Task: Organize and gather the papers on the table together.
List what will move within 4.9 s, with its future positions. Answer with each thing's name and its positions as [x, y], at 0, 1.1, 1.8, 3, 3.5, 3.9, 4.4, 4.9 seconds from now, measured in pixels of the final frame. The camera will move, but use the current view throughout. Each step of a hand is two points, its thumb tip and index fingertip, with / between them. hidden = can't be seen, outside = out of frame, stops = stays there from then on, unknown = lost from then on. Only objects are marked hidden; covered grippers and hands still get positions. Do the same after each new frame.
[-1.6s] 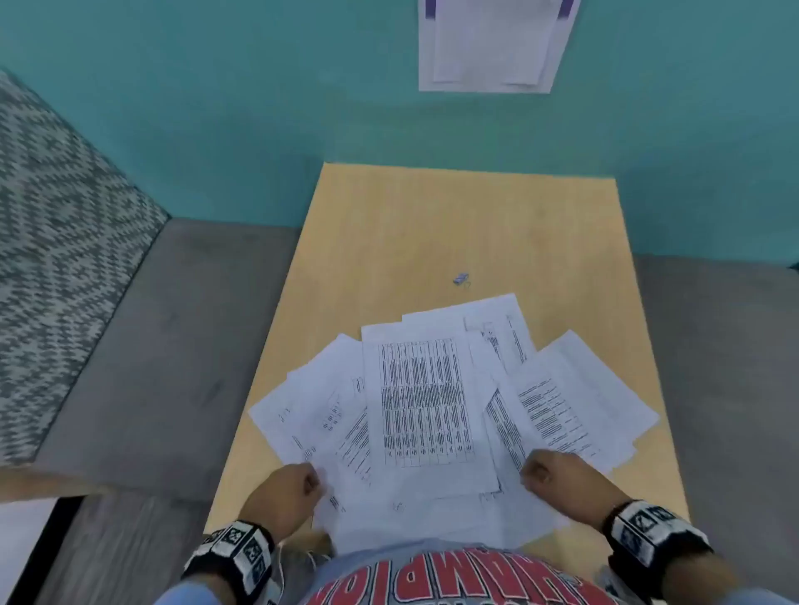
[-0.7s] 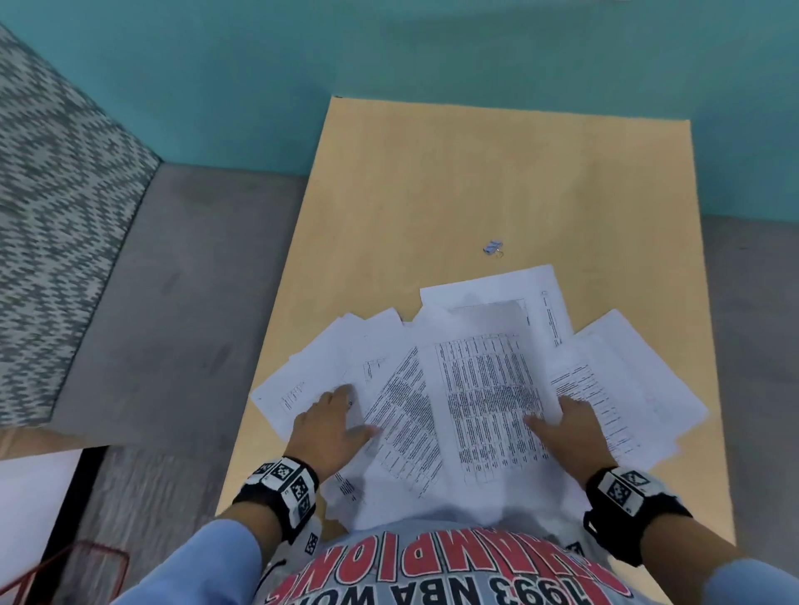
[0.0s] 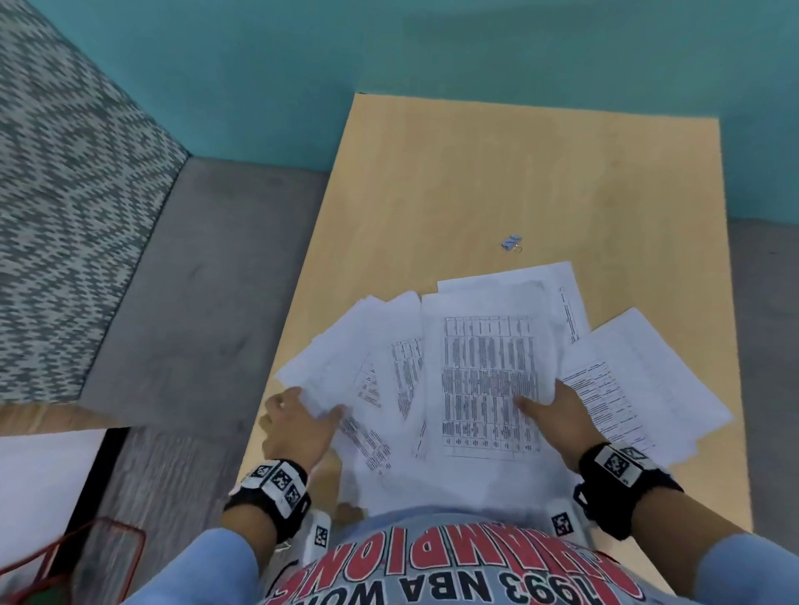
stack of printed papers: [462, 387] [469, 402] [482, 396] [521, 375] [516, 364] [507, 362] [502, 350] [504, 355]
left hand: [344, 405]/[300, 396] [401, 402]/[361, 374] [412, 403]/[390, 404] [453, 395]/[444, 375] [444, 369]/[431, 366] [419, 351]/[423, 330] [412, 342]/[419, 313] [415, 336]/[414, 307]
right hand: [513, 393]/[524, 381] [517, 422]/[538, 405] [528, 416]/[542, 390] [609, 419]/[614, 378] [614, 395]/[612, 380] [674, 365]/[692, 368] [657, 364]/[688, 332] [654, 368]/[687, 411]

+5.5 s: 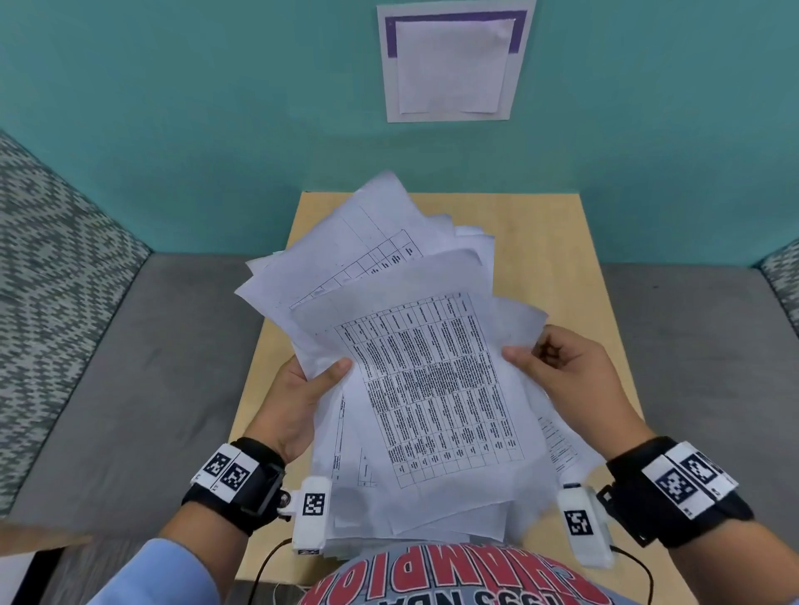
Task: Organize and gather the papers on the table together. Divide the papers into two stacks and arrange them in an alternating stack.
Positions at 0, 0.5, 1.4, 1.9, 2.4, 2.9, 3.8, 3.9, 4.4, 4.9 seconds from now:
stack of printed papers: [418, 372] [422, 360] [436, 354] [434, 348] [428, 368] [423, 368] [267, 371] [277, 373] [270, 386] [255, 397]
loose bunch of printed sheets: [442, 460] [442, 460] [442, 460] [442, 460] [442, 460] [442, 460] [462, 452] [462, 451] [449, 451] [447, 441]
left hand: [353, 359]/[352, 338] [353, 359]/[364, 336] [395, 364]/[393, 346] [397, 356]/[388, 332] [408, 401]/[393, 359] [397, 376]/[383, 387] [259, 402]/[250, 392] [270, 403]/[256, 400] [259, 417]/[250, 407] [243, 429]/[236, 418]
right hand: [510, 350]/[534, 370] [478, 362]/[477, 321] [483, 369]/[481, 364] [477, 363]/[484, 354] [449, 397]/[457, 377] [456, 380]/[459, 386] [547, 450]/[603, 456] [530, 445]/[571, 438] [514, 429]/[545, 393] [543, 370]/[548, 385]

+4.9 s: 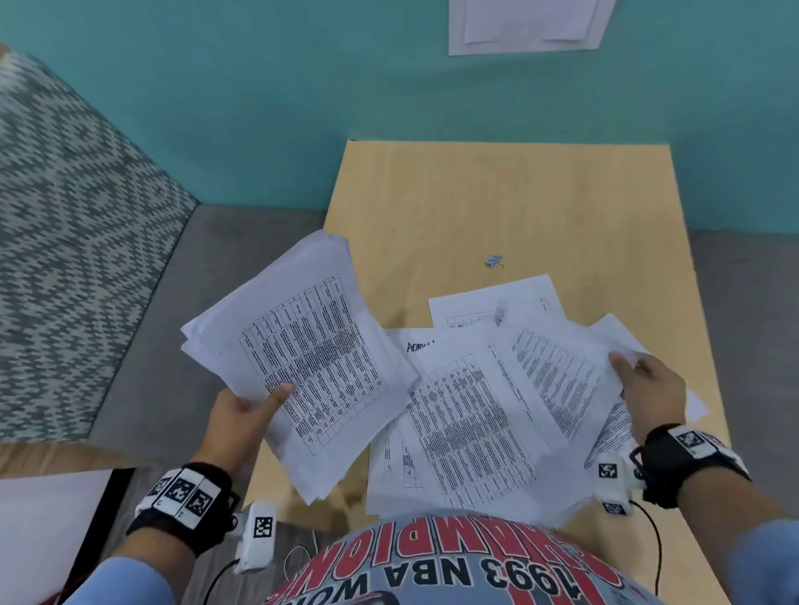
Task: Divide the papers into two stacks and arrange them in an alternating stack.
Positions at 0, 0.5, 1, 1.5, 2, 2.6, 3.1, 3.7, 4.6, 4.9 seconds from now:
stack of printed papers: [303, 358] [301, 362] [329, 354] [318, 360] [293, 366] [246, 377] [239, 385] [329, 362] [529, 379] [537, 359]
loose bunch of printed sheets: [499, 418] [478, 427] [593, 418] [573, 382] [597, 386] [458, 396] [443, 410] [552, 383] hidden hidden
left hand: [292, 390]/[284, 378] [286, 390]/[280, 378] [315, 378]/[305, 366] [303, 385]/[296, 367] [282, 395]/[276, 376] [234, 407]/[225, 399] [223, 416]/[215, 406] [309, 376]/[306, 372] [471, 392]/[458, 369] [457, 376]/[459, 361]
right hand: [615, 351]/[616, 366] [506, 426]/[542, 401] [639, 443]/[659, 463] [593, 403]/[644, 407] [609, 404]/[623, 403] [481, 406]/[504, 396] [488, 422]/[492, 406] [581, 390]/[651, 409] [589, 403]/[591, 385] [579, 386]/[583, 359]

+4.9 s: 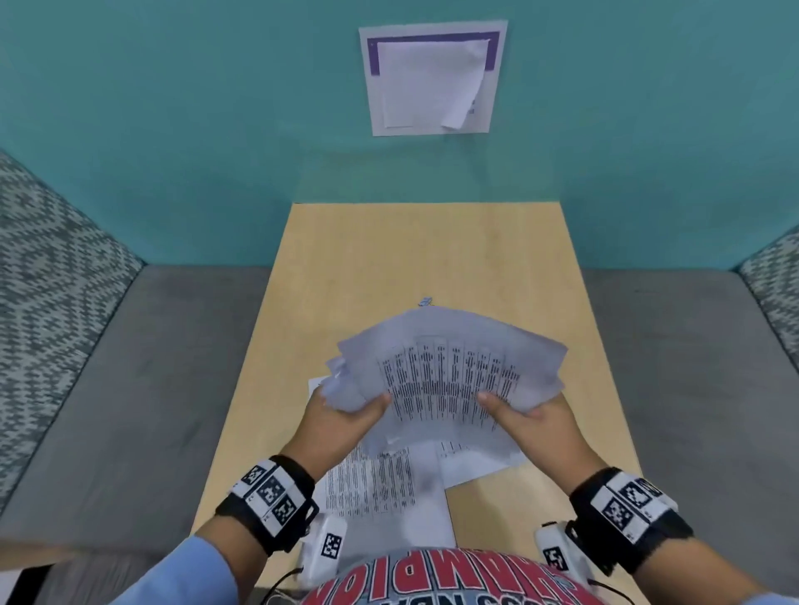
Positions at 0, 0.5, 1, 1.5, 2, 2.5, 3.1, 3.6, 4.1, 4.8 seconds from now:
stack of printed papers: [447, 378] [437, 397] [438, 394] [455, 410] [441, 399] [426, 397] [412, 422] [263, 445] [209, 463] [263, 438]
few printed sheets: [393, 478] [393, 478] [393, 478] [393, 478] [393, 478] [393, 478] [393, 478] [373, 428] [332, 436] [415, 398]
left hand: [382, 400]/[383, 386] [385, 407]/[379, 377] [381, 395]/[378, 381] [401, 398]/[402, 372] [352, 411]/[351, 398] [343, 412]/[341, 394] [386, 420]/[400, 408] [224, 434]/[195, 462] [181, 461]/[151, 494] [239, 432]/[203, 462]
right hand: [482, 397]/[483, 373] [480, 414]/[485, 387] [480, 407]/[483, 378] [484, 379]/[490, 390] [520, 397]/[512, 379] [500, 420]/[496, 401] [474, 417]/[452, 405] [401, 445]/[430, 447] [388, 452]/[392, 452] [454, 417]/[507, 391]

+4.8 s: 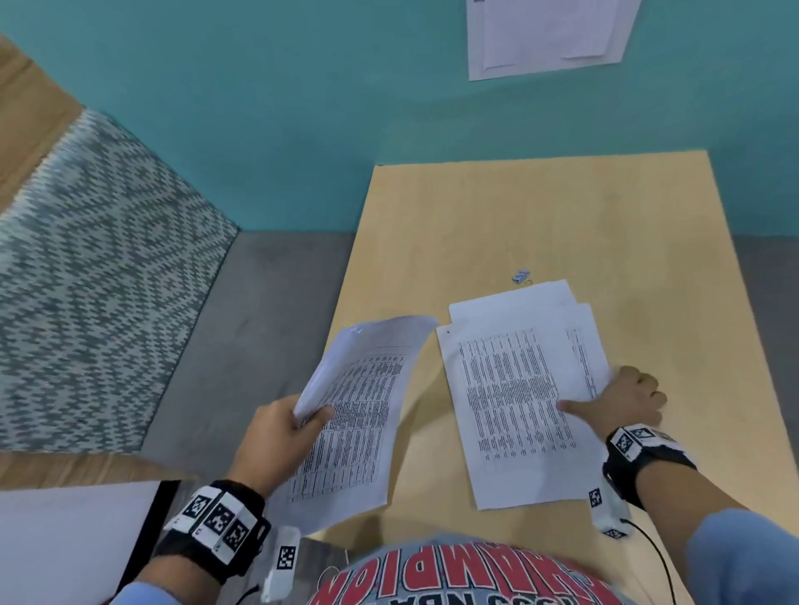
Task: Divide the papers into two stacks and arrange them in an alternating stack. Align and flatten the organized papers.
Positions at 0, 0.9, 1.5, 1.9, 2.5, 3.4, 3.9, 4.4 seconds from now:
stack of printed papers: [353, 418] [400, 410] [573, 375] [576, 411] [578, 390] [584, 395] [562, 401] [616, 341]
few printed sheets: [522, 397] [671, 436] hidden hidden hidden hidden hidden hidden
left hand: [331, 409]/[298, 436] [381, 397]/[356, 419] [502, 389]/[485, 356] [505, 408]/[509, 392] [503, 388]/[501, 373] [519, 383]/[522, 347] [529, 381]/[504, 395] [475, 359]/[485, 358]
right hand: [553, 411]/[621, 387] [687, 451]/[681, 427] [640, 416]/[626, 378] [636, 430]/[635, 401] [652, 405]/[647, 394] [635, 406]/[633, 402] [652, 412]/[684, 370] [717, 385]/[725, 358]

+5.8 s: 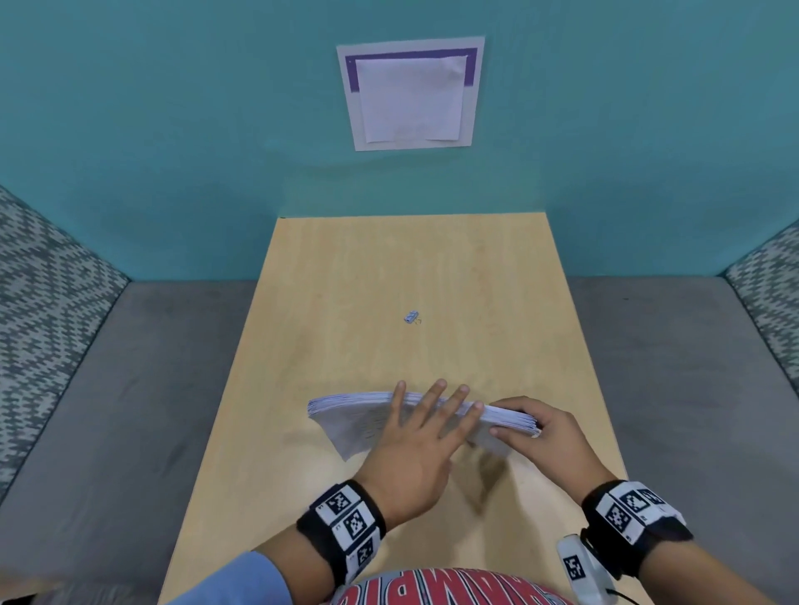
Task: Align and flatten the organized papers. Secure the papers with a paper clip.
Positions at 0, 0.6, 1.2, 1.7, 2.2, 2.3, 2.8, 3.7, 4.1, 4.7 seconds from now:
stack of printed papers: [422, 414] [429, 416] [427, 418] [446, 421] [434, 405] [429, 404] [410, 428] [289, 375] [286, 369] [373, 393]
small blue binder clip: [411, 317] [411, 317] [411, 317] [411, 317] [411, 317] [411, 317] [411, 317] [390, 302] [384, 310] [425, 339]
left hand: [443, 466]/[470, 403] [339, 403]/[343, 408] [401, 406]/[395, 391] [406, 435]/[408, 415] [404, 406]/[398, 407] [401, 408]/[396, 406] [356, 364]/[372, 376] [256, 343]/[271, 336] [249, 340]/[264, 337] [329, 362]/[349, 363]
right hand: [494, 434]/[493, 414] [510, 418]/[513, 426] [460, 406]/[445, 426] [469, 424]/[470, 405] [460, 405]/[459, 410] [457, 408]/[460, 418] [441, 404]/[438, 402] [409, 305]/[415, 327] [404, 323]/[407, 327] [459, 374]/[460, 344]

